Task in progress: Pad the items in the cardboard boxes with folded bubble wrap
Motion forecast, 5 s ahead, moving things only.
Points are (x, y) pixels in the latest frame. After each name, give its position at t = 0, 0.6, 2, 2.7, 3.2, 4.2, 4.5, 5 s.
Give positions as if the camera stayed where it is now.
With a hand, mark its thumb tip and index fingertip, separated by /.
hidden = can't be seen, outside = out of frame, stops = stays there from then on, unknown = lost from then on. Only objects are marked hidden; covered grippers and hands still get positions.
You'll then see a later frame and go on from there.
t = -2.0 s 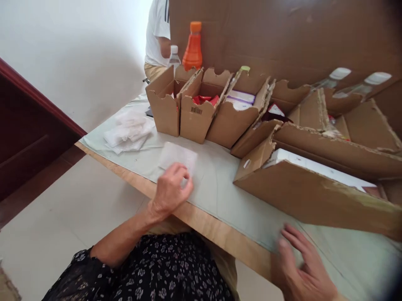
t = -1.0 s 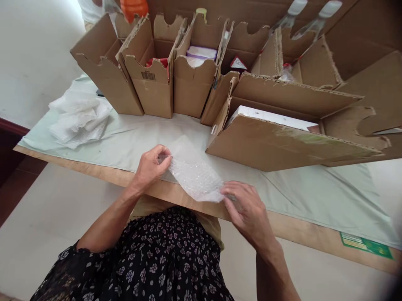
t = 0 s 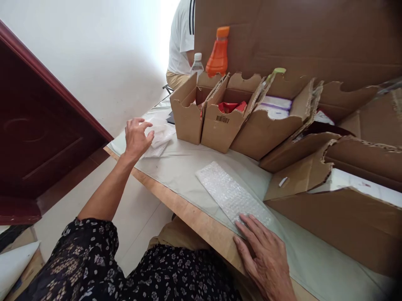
short bubble wrap sheet: (232, 196) (232, 196) (232, 196) (232, 196) (232, 196) (232, 196) (230, 202) (225, 213)
long bubble wrap strip: (160, 134) (170, 148) (259, 279) (335, 292) (235, 203) (231, 212) (236, 218) (286, 230)
left hand: (153, 132)/(154, 128) (162, 160)/(172, 156) (228, 256)/(242, 266) (210, 206)/(226, 214) (193, 197)/(209, 189) (220, 241)/(228, 242) outside/(277, 282) (220, 219)/(221, 219)
right hand: (239, 236)/(235, 222) (249, 239)/(245, 227) (259, 298)/(277, 294) outside outside/(312, 292) (250, 254)/(262, 224) (279, 251)/(279, 249) (329, 253)/(327, 248)

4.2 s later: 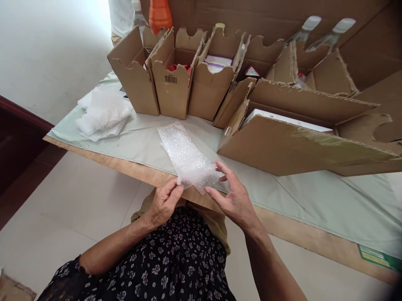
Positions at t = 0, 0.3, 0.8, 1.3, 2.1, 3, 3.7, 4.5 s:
short bubble wrap sheet: (173, 138) (179, 150) (188, 166) (64, 89) (102, 103) stops
long bubble wrap strip: (190, 161) (193, 163) (220, 153) (222, 167) (232, 177) (226, 181) (224, 186) (196, 169)
left hand: (183, 184)/(191, 184) (217, 209)/(222, 195) (186, 172)/(188, 173) (50, 106)/(54, 103) (166, 149)/(175, 140) (203, 178)/(210, 166) (183, 157)/(187, 155) (162, 196)/(184, 191)
right hand: (207, 187)/(213, 163) (226, 178)/(226, 177) (247, 161)/(248, 160) (248, 183)/(250, 181) unknown

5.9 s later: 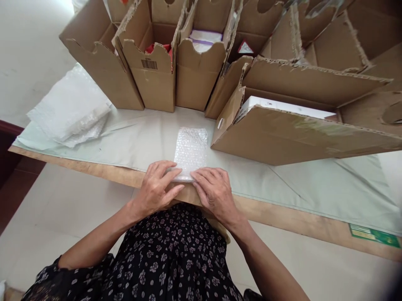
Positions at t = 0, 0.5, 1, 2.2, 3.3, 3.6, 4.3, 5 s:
long bubble wrap strip: (190, 156) (190, 157) (189, 159) outside (249, 106) (248, 109) (277, 104) (320, 98)
cardboard box with white carton: (298, 117) (298, 117) (298, 117) (298, 117) (298, 117) (298, 117) (298, 117) outside
left hand: (180, 180)/(182, 171) (182, 171)/(182, 161) (175, 160)/(174, 153) (259, 127)/(271, 105) (255, 124)/(260, 123) (254, 124)/(261, 122) (254, 130)/(265, 104) (301, 162)/(304, 105)
right hand: (195, 182)/(189, 176) (199, 175)/(190, 167) (200, 168)/(195, 160) outside (241, 96)/(243, 102) (253, 105)/(255, 114) unknown

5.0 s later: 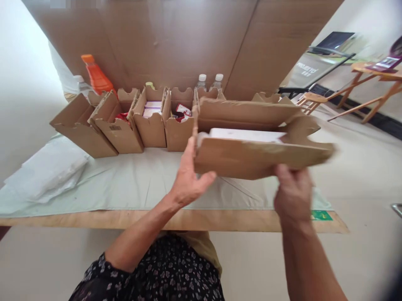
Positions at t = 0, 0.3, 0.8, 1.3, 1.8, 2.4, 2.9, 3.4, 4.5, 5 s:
cardboard box with white carton: (251, 144) (205, 143) (183, 140) (254, 173) (272, 164) (263, 151) (273, 161) (300, 195) (256, 157) (263, 152)
left hand: (211, 171)/(197, 141) (184, 166)/(167, 142) (162, 169)/(146, 152) (210, 179)/(206, 154) (232, 168)/(221, 142) (227, 171)/(228, 150) (224, 170)/(216, 148) (234, 231)/(233, 193) (236, 234)/(253, 205) (240, 225)/(256, 196)

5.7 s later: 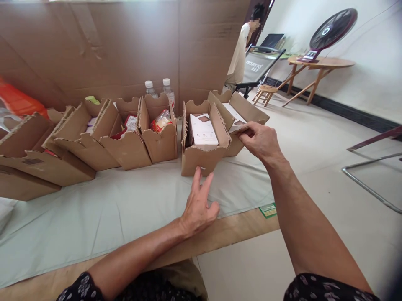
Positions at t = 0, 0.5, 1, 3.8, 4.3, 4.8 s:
cardboard box with white carton: (203, 138) (198, 122) stops
cardboard box with red snack bag: (160, 128) (160, 128) (160, 128) (156, 181) (149, 186) (143, 190)
cardboard box with white carton: (237, 120) (229, 116) (218, 115) stops
left hand: (213, 204)/(212, 174) (212, 172)/(211, 150) (150, 241)/(159, 225) (108, 220)/(102, 203) unknown
right hand: (241, 135)/(234, 131) (229, 129)/(226, 127) (171, 140)/(163, 121) (159, 213)/(169, 205) unknown

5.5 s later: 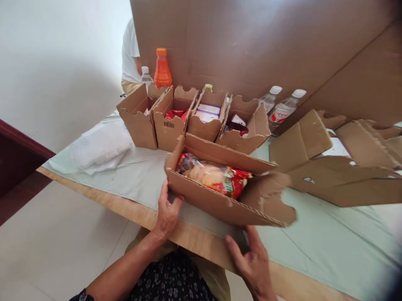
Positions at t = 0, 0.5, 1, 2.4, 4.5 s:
short bubble wrap sheet: (100, 142) (100, 142) (100, 142) (100, 142) (90, 140)
cardboard box with red snack bag: (220, 182) (236, 181) (268, 199) (262, 200) (262, 187)
left hand: (183, 198)/(177, 177) (187, 200)/(176, 177) (190, 208)/(185, 194) (189, 213)/(184, 194) (48, 141)/(43, 135)
right hand: (231, 233)/(237, 222) (237, 228)/(247, 215) (242, 245)/(246, 247) (250, 239)/(257, 227) unknown

